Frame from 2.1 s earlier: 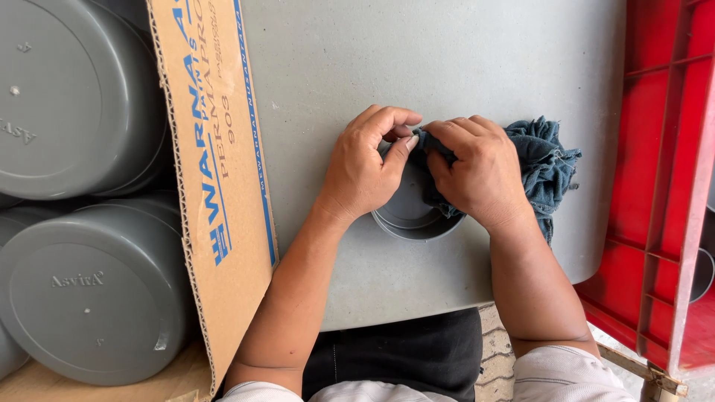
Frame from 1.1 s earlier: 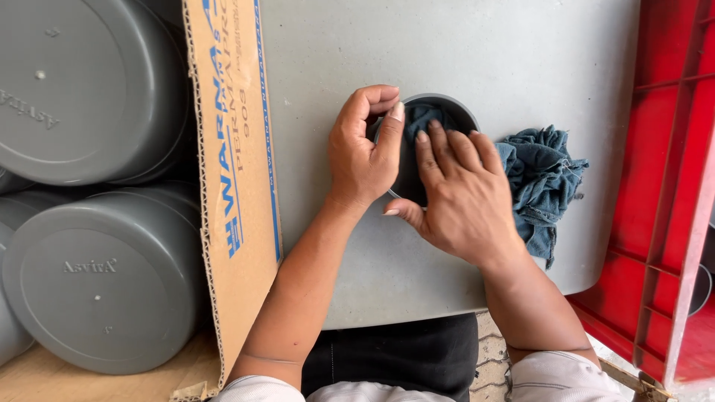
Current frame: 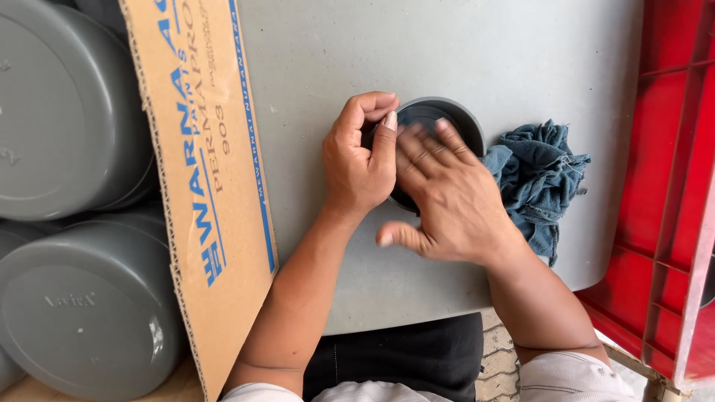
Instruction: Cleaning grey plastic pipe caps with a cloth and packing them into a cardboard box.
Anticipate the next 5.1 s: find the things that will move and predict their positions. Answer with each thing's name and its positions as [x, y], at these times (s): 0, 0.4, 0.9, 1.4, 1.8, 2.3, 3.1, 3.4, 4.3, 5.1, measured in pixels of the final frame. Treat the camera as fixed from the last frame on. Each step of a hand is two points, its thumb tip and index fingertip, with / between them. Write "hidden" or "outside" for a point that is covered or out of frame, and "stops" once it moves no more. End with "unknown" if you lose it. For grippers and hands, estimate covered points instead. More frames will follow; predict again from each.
grey plastic pipe cap: [427, 153] [424, 153] [433, 148] [428, 158] [435, 154] [429, 174] [425, 172] [432, 167] [432, 162] [433, 148]
left hand: [388, 117]/[391, 103] [386, 115]/[394, 105] [386, 118]/[402, 109] [397, 119]/[404, 92] [398, 118]/[404, 104] [415, 137]/[414, 117] [399, 125]/[421, 113] [395, 126]/[408, 125] [397, 124]/[411, 111] [392, 120]/[402, 103]
right hand: [375, 242]/[385, 138] [362, 220]/[438, 133] [385, 220]/[444, 165] [370, 242]/[384, 148] [370, 219]/[405, 124] [376, 243]/[419, 149] [365, 241]/[395, 160] [351, 244]/[426, 198] [362, 231]/[437, 146] [385, 224]/[429, 156]

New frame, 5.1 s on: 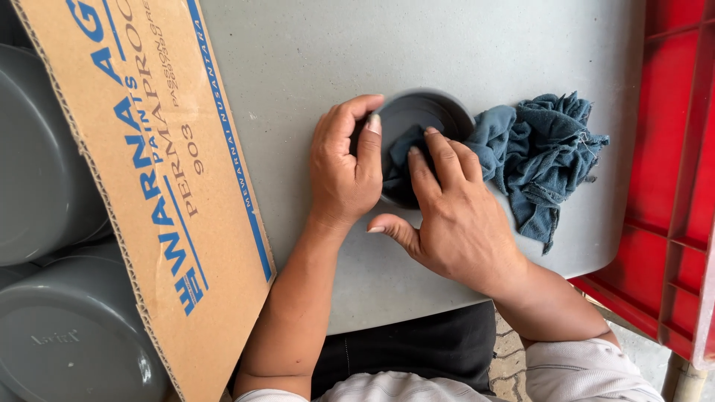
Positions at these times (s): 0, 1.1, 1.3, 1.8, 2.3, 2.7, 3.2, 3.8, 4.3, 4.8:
grey plastic pipe cap: [417, 146] [410, 139] [400, 119] [424, 152] [418, 142] [415, 144] [436, 120] hidden outside outside
blue cloth rag: [534, 154] [531, 155] [536, 153] [547, 145] stops
left hand: [371, 121]/[381, 102] [356, 125]/[367, 121] [345, 135]/[353, 130] [375, 236]/[350, 117] [380, 195]/[348, 92] [388, 190]/[350, 93] [422, 242]/[254, 68] unknown
right hand: [372, 230]/[415, 154] [353, 239]/[410, 202] [414, 220]/[437, 212] [487, 212]/[484, 89] [462, 208]/[454, 100] [404, 237]/[441, 106] [415, 306]/outside unknown

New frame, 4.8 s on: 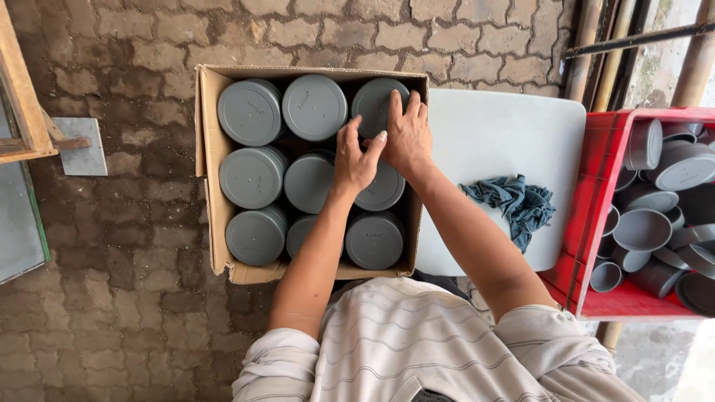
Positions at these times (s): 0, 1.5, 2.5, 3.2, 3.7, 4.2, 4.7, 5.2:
grey plastic pipe cap: [381, 108] [377, 117] [386, 128] stops
shallow grey plastic pipe cap: [641, 229] [641, 229] [641, 229] [641, 229] [641, 229] [644, 233] [683, 244] [603, 230]
left hand: [384, 134]/[359, 117] [393, 131]/[373, 126] [462, 215]/[465, 198] [593, 293]/[599, 262] [674, 270]/[671, 233] [648, 241]/[645, 209] [693, 245]/[682, 228] [611, 262]/[610, 215]
right hand: [384, 145]/[396, 92] [380, 131]/[387, 109] [475, 201]/[485, 188] [601, 291]/[646, 285] [679, 269]/[708, 262] [655, 247]/[664, 242] [714, 262]/[710, 262] [615, 246]/[617, 234]

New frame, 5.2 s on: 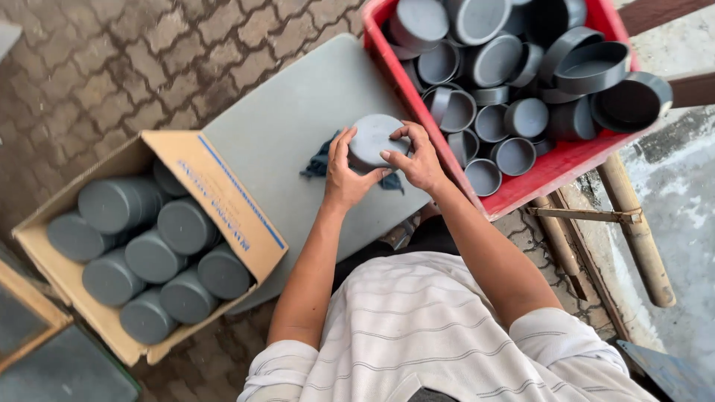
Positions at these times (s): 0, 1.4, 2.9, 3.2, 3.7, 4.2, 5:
blue cloth rag: [326, 160] [360, 154] [371, 180] [377, 173] [375, 173] [374, 180] [372, 180]
shallow grey plastic pipe cap: [378, 142] [318, 200] [330, 202] [332, 206] [331, 210] stops
left hand: [389, 170]/[354, 129] [338, 219]/[303, 204] [339, 223]/[323, 208] [345, 230]/[327, 216] stops
right hand: [383, 153]/[394, 136] [335, 178]/[326, 169] [334, 231]/[327, 216] [334, 199]/[329, 191] [333, 203]/[328, 197] [334, 223]/[331, 217] [332, 205]/[329, 200]

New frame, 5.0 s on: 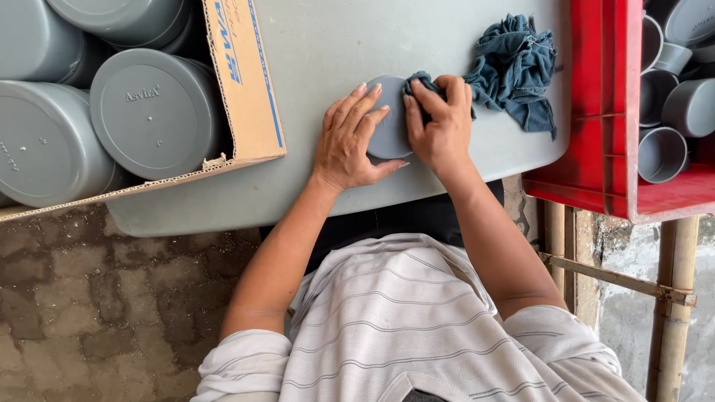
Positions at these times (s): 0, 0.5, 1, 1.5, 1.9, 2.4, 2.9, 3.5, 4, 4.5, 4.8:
shallow grey plastic pipe cap: [387, 117] [389, 118] [390, 114] [388, 116] [384, 109] [387, 113] [388, 118] [384, 124] [384, 129] stops
left hand: [407, 160]/[386, 111] [398, 161]/[388, 102] [397, 155]/[388, 104] [395, 158]/[389, 93] [390, 138]/[384, 89] [393, 143]/[383, 110] [383, 146]/[391, 96] [385, 154]/[378, 116] [397, 174]/[372, 112] [411, 150]/[363, 102] [394, 143]/[371, 116]
right hand: [411, 95]/[411, 84] [411, 93]/[411, 77] [406, 105]/[405, 88] [403, 101]/[402, 75] [386, 127]/[383, 106] [391, 133]/[389, 117] [383, 151]/[384, 126] [376, 159]/[379, 130] [398, 160]/[402, 127] [423, 145]/[423, 108] [406, 141]/[407, 104]

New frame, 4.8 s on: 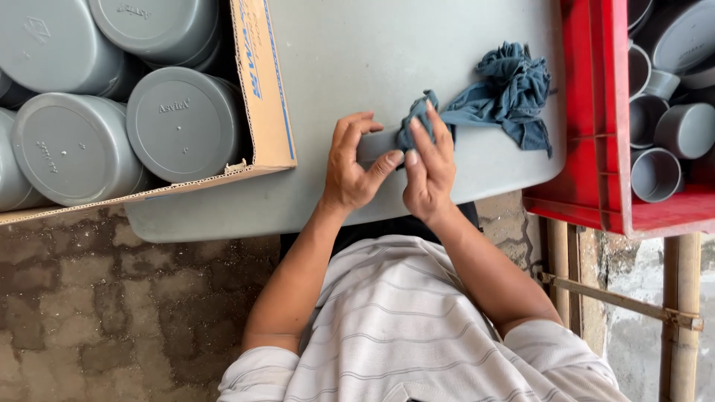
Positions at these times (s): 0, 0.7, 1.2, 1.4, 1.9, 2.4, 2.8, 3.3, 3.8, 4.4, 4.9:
left hand: [400, 155]/[379, 131] [394, 163]/[389, 129] [387, 157]/[380, 126] [375, 150]/[374, 124] [359, 146]/[364, 125] [361, 136]/[373, 122] [361, 143]/[370, 136] [362, 147]/[371, 132] [357, 148]/[366, 131] [350, 149]/[354, 129] [376, 149]/[376, 128]
right hand: [412, 153]/[413, 120] [400, 156]/[393, 131] [386, 156]/[384, 134] [429, 132]/[423, 110] [417, 145]/[409, 124] [413, 153]/[409, 129] [420, 157]/[419, 132] [428, 152]/[429, 127] [430, 158]/[429, 131] [422, 153]/[420, 132] [383, 166]/[383, 146]

